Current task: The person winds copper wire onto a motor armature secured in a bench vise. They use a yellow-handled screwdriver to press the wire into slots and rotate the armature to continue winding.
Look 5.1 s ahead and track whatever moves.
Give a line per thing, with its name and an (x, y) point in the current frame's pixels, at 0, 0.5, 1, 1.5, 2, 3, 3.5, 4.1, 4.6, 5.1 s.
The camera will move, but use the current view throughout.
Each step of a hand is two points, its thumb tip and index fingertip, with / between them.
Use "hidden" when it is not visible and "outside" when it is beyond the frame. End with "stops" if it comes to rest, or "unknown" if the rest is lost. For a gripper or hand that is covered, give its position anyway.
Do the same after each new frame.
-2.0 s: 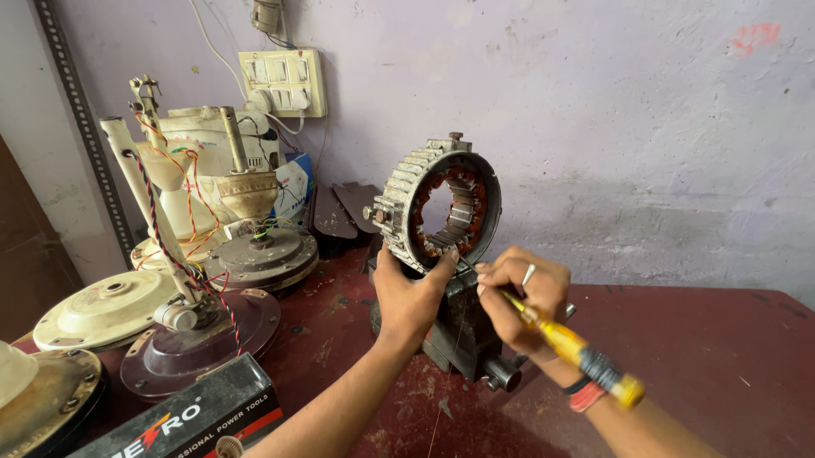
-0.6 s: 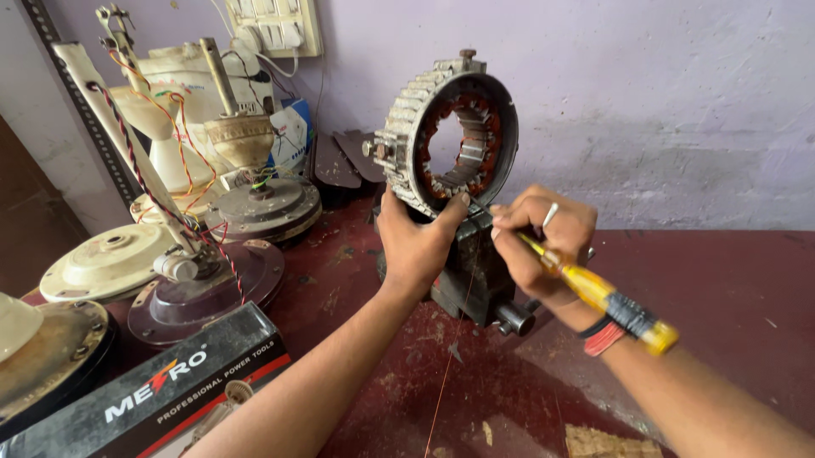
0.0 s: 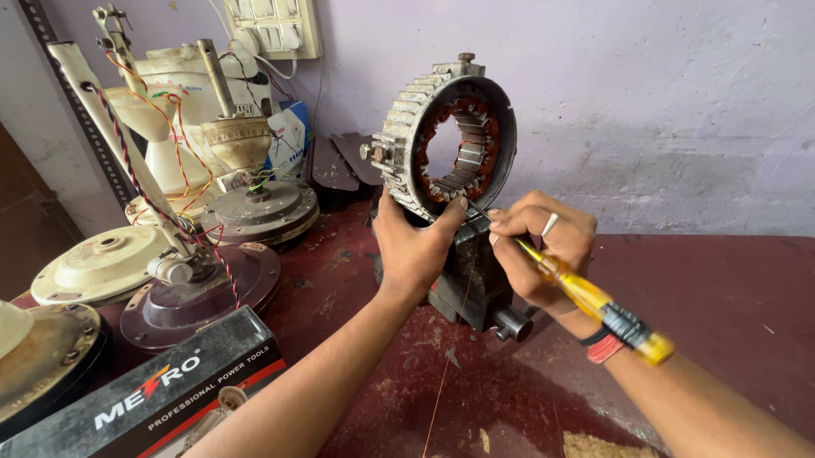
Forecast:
yellow-handled screwdriver: (570, 282) (576, 272) (709, 174) (594, 223) (548, 250) (592, 331) (587, 346) (579, 352) (578, 355) (576, 348)
ribbed metal motor stator with copper windings: (450, 144) (450, 143) (448, 144) (442, 141) (437, 148) (446, 147) (451, 153) (448, 159) (452, 165) (451, 171)
dark metal bench vise: (467, 277) (467, 277) (471, 271) (453, 275) (442, 268) (440, 238) (448, 244) (443, 251) (444, 259) (455, 266)
left hand: (459, 197)/(434, 179) (459, 197)/(432, 178) (455, 199)/(431, 179) (435, 196)/(426, 175) (428, 192)/(421, 170) (432, 191)/(434, 167) (443, 194)/(439, 169) (440, 199)/(437, 176) (439, 209)/(439, 186) (443, 212)/(438, 188)
right hand: (503, 227)/(504, 232) (507, 218)/(506, 220) (648, 148)/(651, 144) (574, 241)/(572, 239) (542, 258)/(543, 256) (578, 302)/(590, 314) (577, 313)/(592, 327) (562, 309)/(583, 332) (571, 315)/(584, 347) (660, 286)/(654, 296)

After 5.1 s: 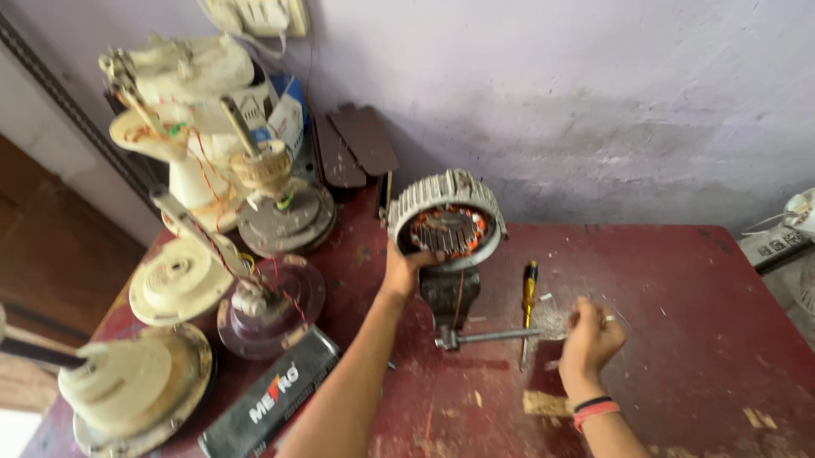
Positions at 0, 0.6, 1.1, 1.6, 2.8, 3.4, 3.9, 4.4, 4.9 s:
thin copper wire strand: (457, 309) (456, 275) (459, 320) (448, 322) (432, 300) (444, 311) (427, 357) (429, 371) (435, 404)
left hand: (440, 258)/(435, 231) (456, 263)/(444, 235) (459, 265)/(446, 238) (457, 264)/(446, 237) (438, 290)/(424, 286) (453, 323)/(460, 321) (451, 318)/(463, 319) (405, 455)/(418, 452) (451, 290)/(439, 296)
right hand: (575, 300)/(571, 305) (456, 271)/(465, 274) (446, 403)/(450, 409) (452, 282)/(465, 275) (476, 247)/(496, 186) (454, 257)/(451, 228) (450, 260)/(450, 236) (450, 262)/(455, 233) (446, 261)/(450, 241)

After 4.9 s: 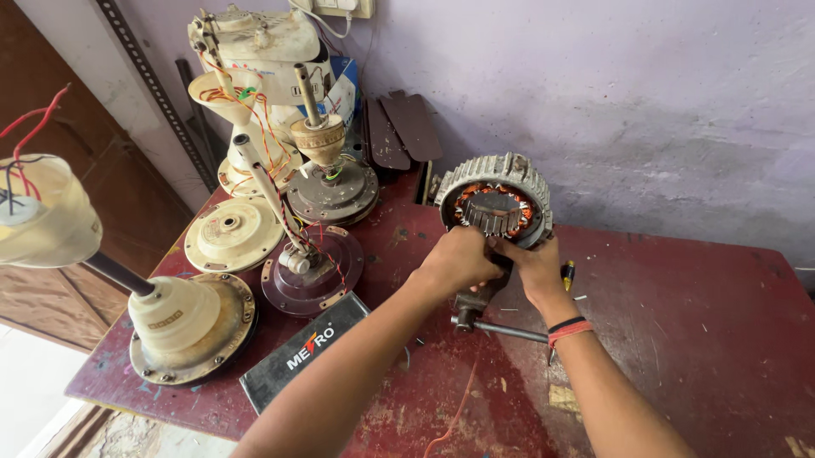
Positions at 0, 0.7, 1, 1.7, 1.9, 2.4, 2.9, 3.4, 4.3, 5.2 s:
dark metal bench vise: (481, 280) (483, 276) (486, 276) (498, 274) (492, 272) (491, 274) (494, 282) (503, 279) (501, 275) (496, 277)
thin copper wire strand: (469, 375) (465, 314) (472, 339) (472, 335) (460, 340) (485, 307) (485, 307) (491, 311) (498, 301) (504, 329)
left hand: (495, 270)/(482, 275) (437, 356)/(450, 364) (480, 317)/(466, 312) (488, 264)/(481, 259) (473, 299)/(473, 292) (473, 257)/(427, 200) (502, 263)/(472, 223) (505, 274)/(473, 268) (490, 290)/(489, 284) (443, 400)/(447, 366)

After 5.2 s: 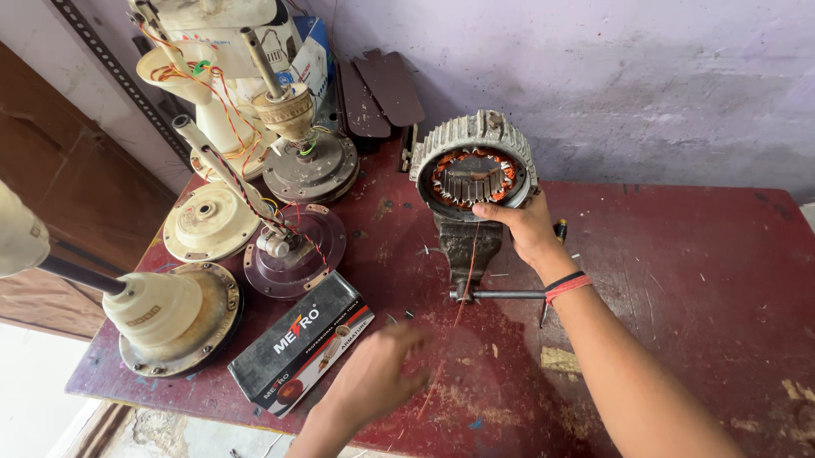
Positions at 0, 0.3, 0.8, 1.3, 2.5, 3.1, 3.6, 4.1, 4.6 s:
thin copper wire strand: (463, 295) (463, 295) (482, 255) (490, 244) (486, 228) (479, 218) (471, 205) (465, 203) (471, 202)
left hand: (423, 374)/(426, 340) (455, 276)/(458, 243) (478, 242)/(486, 219) (478, 238)/(476, 225) (465, 202)/(455, 210) (382, 160)/(415, 172) (413, 117)/(461, 144) (430, 118)/(469, 145) (407, 183)/(427, 140)
right hand: (477, 211)/(484, 178) (494, 211)/(507, 171) (468, 325)/(469, 307) (492, 262)/(488, 260) (477, 250)/(482, 252) (471, 228)/(477, 233) (466, 220)/(472, 224) (463, 228)/(470, 223) (472, 226)/(478, 219)

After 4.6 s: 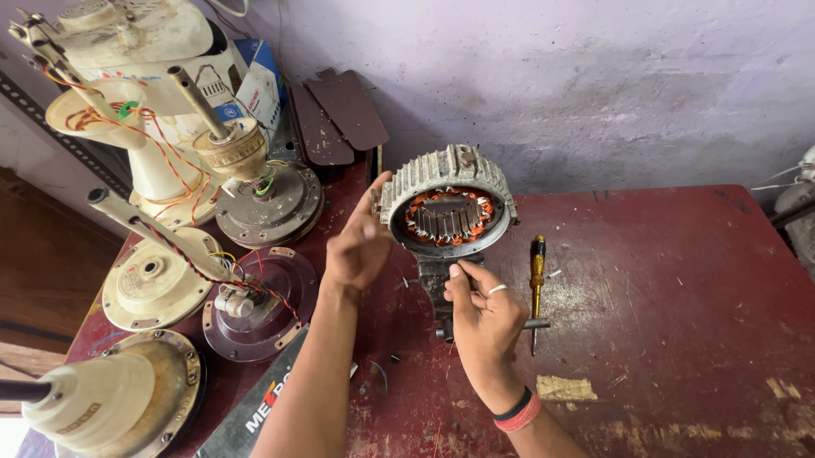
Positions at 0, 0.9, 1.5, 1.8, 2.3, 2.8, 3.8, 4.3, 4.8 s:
dark metal bench vise: (439, 282) (439, 282) (439, 282) (439, 282) (439, 282) (443, 291) (456, 292) (462, 289) (464, 292)
thin copper wire strand: (455, 265) (449, 300) (458, 307) (470, 296) (458, 300) (458, 307) (470, 314) (479, 294) (483, 314)
left hand: (377, 233)/(393, 178) (451, 253)/(448, 209) (451, 253)/(446, 212) (451, 254)/(445, 212) (450, 252)/(442, 208) (455, 252)/(441, 211) (454, 251)/(426, 213) (458, 252)/(442, 220) (463, 253)/(442, 221)
right hand: (454, 273)/(459, 262) (454, 290)/(447, 271) (456, 291)/(455, 274) (469, 297)/(469, 282) (454, 288)/(455, 271) (457, 294)/(461, 279) (470, 297)/(470, 279) (475, 301)/(475, 288) (480, 329)/(476, 318)

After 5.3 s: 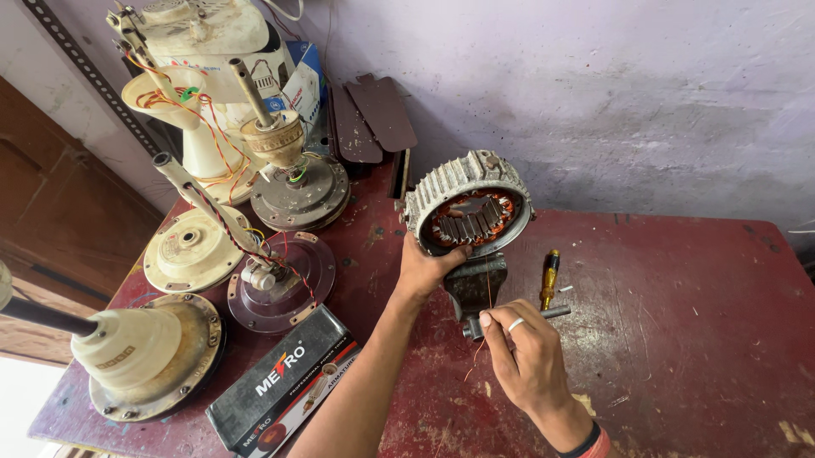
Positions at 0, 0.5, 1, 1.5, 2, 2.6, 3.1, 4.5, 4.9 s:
thin copper wire strand: (488, 312) (486, 316) (472, 298) stops
left hand: (472, 251)/(460, 219) (476, 251)/(462, 221) (472, 248)/(461, 221) (463, 246)/(456, 212) (460, 249)/(453, 215) (453, 241)/(450, 220) (459, 246)/(453, 219) (458, 246)/(454, 220) (465, 265)/(437, 260)
right hand: (483, 317)/(483, 323) (480, 343)/(479, 345) (487, 232)/(506, 183) (473, 244)/(481, 207) (469, 250)/(474, 214) (469, 245)/(478, 209) (469, 249)/(479, 211) stops

